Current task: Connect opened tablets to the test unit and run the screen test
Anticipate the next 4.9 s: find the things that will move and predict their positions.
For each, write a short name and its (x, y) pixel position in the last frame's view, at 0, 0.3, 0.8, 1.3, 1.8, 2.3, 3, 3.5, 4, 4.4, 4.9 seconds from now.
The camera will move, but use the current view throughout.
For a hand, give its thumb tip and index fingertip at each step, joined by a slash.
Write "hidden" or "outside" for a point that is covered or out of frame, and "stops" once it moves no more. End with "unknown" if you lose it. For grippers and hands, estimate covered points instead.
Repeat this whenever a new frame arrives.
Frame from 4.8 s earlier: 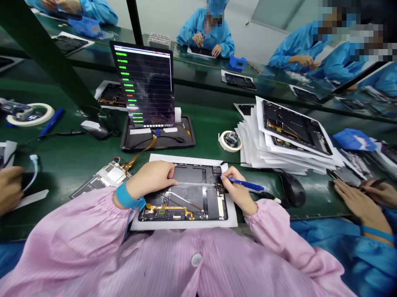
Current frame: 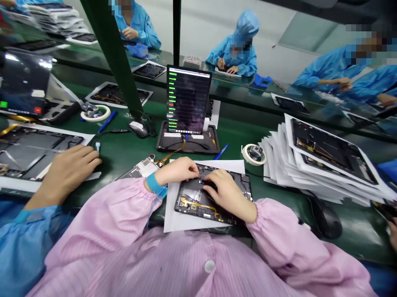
opened tablet on white sheet: (212, 195) (211, 195) (211, 194) (211, 193) (215, 195) (219, 199) (219, 200) (217, 199) (215, 197) (215, 203) (214, 201)
orange flex test cable: (163, 163) (165, 161) (168, 160) (167, 159) (164, 160) (198, 168) stops
black USB test cable: hidden hidden hidden hidden hidden (263, 198) (265, 193) (257, 203) (254, 201) (253, 205) (255, 206)
left hand: (196, 175)/(198, 178) (196, 179)/(200, 181) (197, 182)/(200, 184) (198, 182)/(199, 184) (206, 182)/(200, 181) (193, 130)/(193, 117) (228, 174)/(223, 175) (227, 173)/(222, 175) (227, 171)/(223, 173) (226, 174)/(221, 175) (226, 175)/(221, 175)
right hand: (204, 188)/(202, 184) (203, 184)/(204, 185) (203, 184)/(204, 185) (202, 183)/(202, 183) (205, 184)/(205, 185) (261, 186)/(258, 178) (271, 199)/(263, 193) (259, 203)/(253, 200) (257, 204)/(250, 201) (253, 208)/(246, 200) (259, 208)/(253, 203)

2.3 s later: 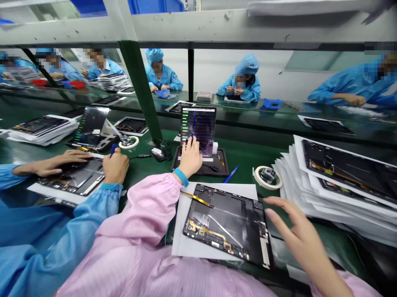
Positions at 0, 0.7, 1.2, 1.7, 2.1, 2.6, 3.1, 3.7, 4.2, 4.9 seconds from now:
black USB test cable: (273, 224) (281, 222) (273, 233) (268, 231) (269, 235) (270, 238) (269, 234) (267, 230) stops
left hand: (201, 154)/(201, 143) (237, 198)/(232, 198) (236, 196)/(232, 198) (236, 194)/(232, 196) (235, 197)/(230, 198) (235, 198)/(230, 199) (234, 197)/(230, 198) (199, 162)/(194, 154) (195, 162)/(190, 154) (198, 159)/(194, 149)
right hand: (269, 210)/(266, 202) (288, 229)/(278, 221) (275, 233)/(267, 230) (272, 235)/(263, 230) (267, 239)/(260, 229) (275, 240)/(268, 233) (271, 237)/(265, 232) (267, 234)/(263, 227) stops

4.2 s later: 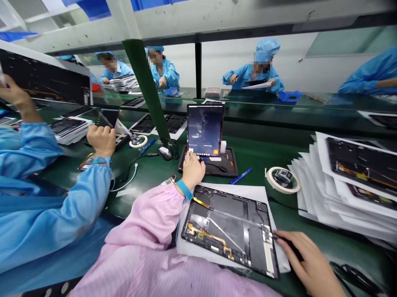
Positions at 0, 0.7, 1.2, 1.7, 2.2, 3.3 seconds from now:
opened tablet on white sheet: (230, 229) (230, 229) (230, 229) (230, 229) (231, 229) (220, 220)
black USB test cable: (278, 237) (278, 237) (279, 237) (280, 237) (279, 239) (271, 225)
left hand: (202, 162)/(197, 154) (204, 159)/(200, 149) (206, 153)/(205, 143) (211, 147)/(211, 136) (248, 198)/(243, 197) (239, 192)/(233, 193)
right hand: (280, 244)/(275, 235) (281, 244)/(276, 235) (281, 244)/(276, 235) (280, 244)/(275, 235) (283, 244)/(274, 242) (268, 220)/(271, 225)

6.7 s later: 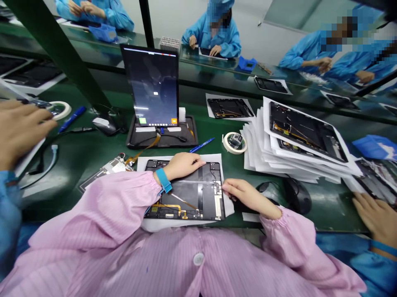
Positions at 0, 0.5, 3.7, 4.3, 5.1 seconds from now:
opened tablet on white sheet: (186, 190) (185, 189) (188, 191) (186, 191) (178, 191)
blue pen: (202, 145) (202, 145) (202, 145) (202, 145) (246, 178)
black USB test cable: (226, 186) (229, 186) (227, 196) stops
left hand: (204, 162)/(197, 166) (204, 162)/(196, 166) (205, 162)/(199, 165) (203, 155)/(200, 154) (157, 129)/(152, 128)
right hand: (227, 183)/(234, 193) (232, 181)/(227, 183) (247, 192)/(244, 182) (222, 159)/(217, 154) (223, 171)/(225, 171)

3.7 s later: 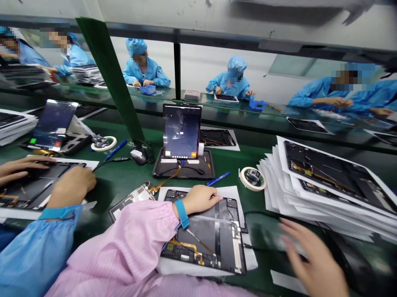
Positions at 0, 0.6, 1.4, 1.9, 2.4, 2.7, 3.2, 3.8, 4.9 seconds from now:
opened tablet on white sheet: (203, 231) (202, 230) (194, 229) (194, 229) (194, 229) (194, 229) (194, 229) (196, 220) (232, 144)
blue pen: (218, 179) (218, 179) (267, 222) (262, 224) (269, 225) (237, 185) (218, 169) stops
orange flex test cable: (153, 191) (153, 191) (153, 191) (153, 192) (155, 190) (154, 190) (162, 178) (170, 166) (161, 193)
left hand: (222, 198)/(215, 201) (220, 191)/(217, 190) (180, 164)/(175, 162) (184, 219)/(179, 212) (181, 213)/(179, 215) (178, 214)/(181, 216) (182, 209)/(182, 212) (172, 165)/(174, 167) (205, 186)/(207, 180)
right hand: (272, 242)/(266, 228) (239, 197)/(233, 191) (242, 211)/(243, 211) (238, 214)/(240, 218) (242, 211)/(244, 216) (235, 180)/(230, 172) (227, 157)/(233, 155) (213, 188)/(217, 190) (292, 177)/(293, 169)

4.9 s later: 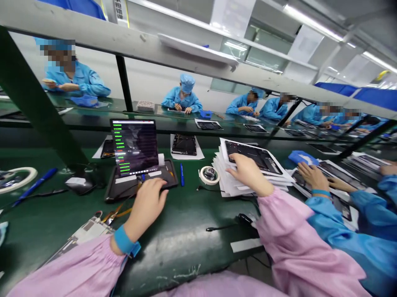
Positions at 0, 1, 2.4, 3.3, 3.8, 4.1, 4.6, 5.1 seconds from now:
opened tablet on white sheet: (254, 158) (224, 201) (165, 232) (164, 231) (167, 232) (168, 231) (169, 231) (174, 231)
orange flex test cable: (118, 214) (122, 214) (104, 217) (104, 217) (110, 216) (141, 220) (154, 217) (124, 225)
black USB test cable: (214, 229) (214, 229) (214, 229) (214, 229) (214, 229) (214, 229) (214, 229) (225, 231)
left hand: (168, 191)/(168, 186) (184, 201)/(189, 197) (145, 221)/(149, 223) (148, 222)/(151, 224) (152, 219)/(153, 219) (145, 177)/(144, 166) (162, 174)/(157, 161) (182, 201)/(178, 201)

